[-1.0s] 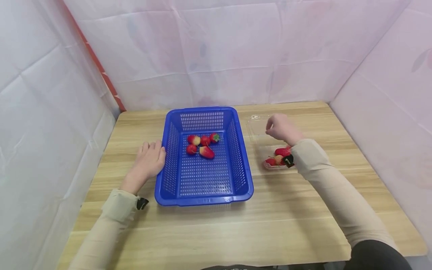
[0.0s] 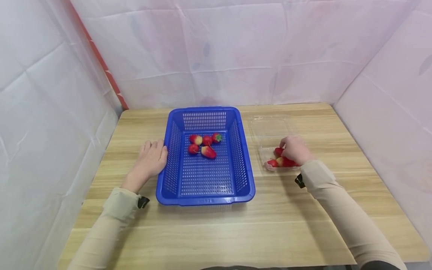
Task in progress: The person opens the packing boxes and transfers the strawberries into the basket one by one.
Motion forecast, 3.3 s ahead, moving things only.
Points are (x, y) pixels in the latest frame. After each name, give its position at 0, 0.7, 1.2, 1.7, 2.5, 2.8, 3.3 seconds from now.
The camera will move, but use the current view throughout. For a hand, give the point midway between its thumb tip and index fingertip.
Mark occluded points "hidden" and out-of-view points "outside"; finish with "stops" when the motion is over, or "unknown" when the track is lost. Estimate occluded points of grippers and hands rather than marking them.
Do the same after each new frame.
red strawberry with pale end: (287, 160) (277, 148) (273, 143) (268, 137) (235, 129) (222, 131) (218, 140)
right hand: (291, 152) (286, 150) (282, 145) (276, 138) (241, 131) (229, 133) (222, 139)

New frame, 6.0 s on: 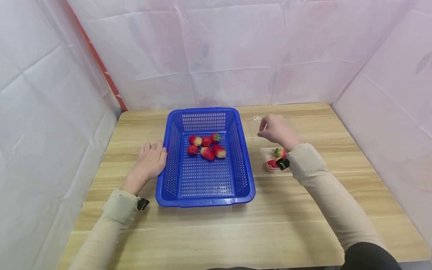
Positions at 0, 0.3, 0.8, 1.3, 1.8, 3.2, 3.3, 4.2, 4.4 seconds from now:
large strawberry with green leaves: (281, 153) (281, 153) (283, 152) (280, 153) (277, 151) (266, 141) (264, 140) (224, 131) (214, 134)
right hand: (268, 134) (288, 140) (295, 154) (291, 153) (287, 153) (276, 144) (272, 142) (233, 134) (223, 135)

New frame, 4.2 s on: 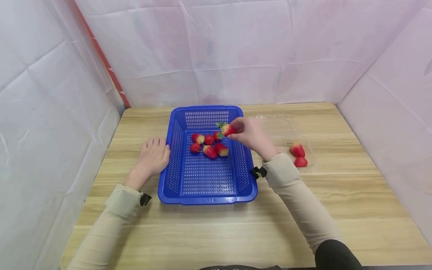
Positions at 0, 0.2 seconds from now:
large strawberry with green leaves: (227, 130) (217, 132)
right hand: (236, 133) (226, 133)

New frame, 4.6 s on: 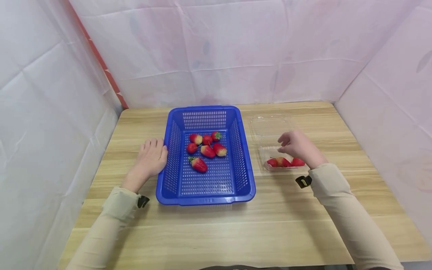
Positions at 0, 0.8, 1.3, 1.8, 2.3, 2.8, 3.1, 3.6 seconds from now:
long strawberry with yellow top: (283, 162) (282, 159) (281, 157) (280, 147) (264, 141) (242, 138) (230, 139) (214, 144)
right hand: (287, 148) (290, 162) (290, 160) (287, 151) (271, 145) (250, 139) (237, 141) (220, 145)

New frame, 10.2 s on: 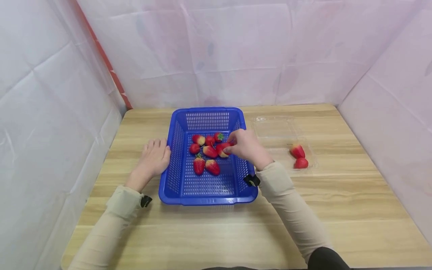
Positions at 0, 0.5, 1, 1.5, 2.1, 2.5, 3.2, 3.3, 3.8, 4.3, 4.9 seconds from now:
small red strawberry: (226, 146) (224, 157) (224, 163) stops
right hand: (232, 148) (229, 157) (230, 160) (228, 162) (227, 157) (227, 149) (269, 126) (275, 125) (298, 134) (303, 147) (299, 149)

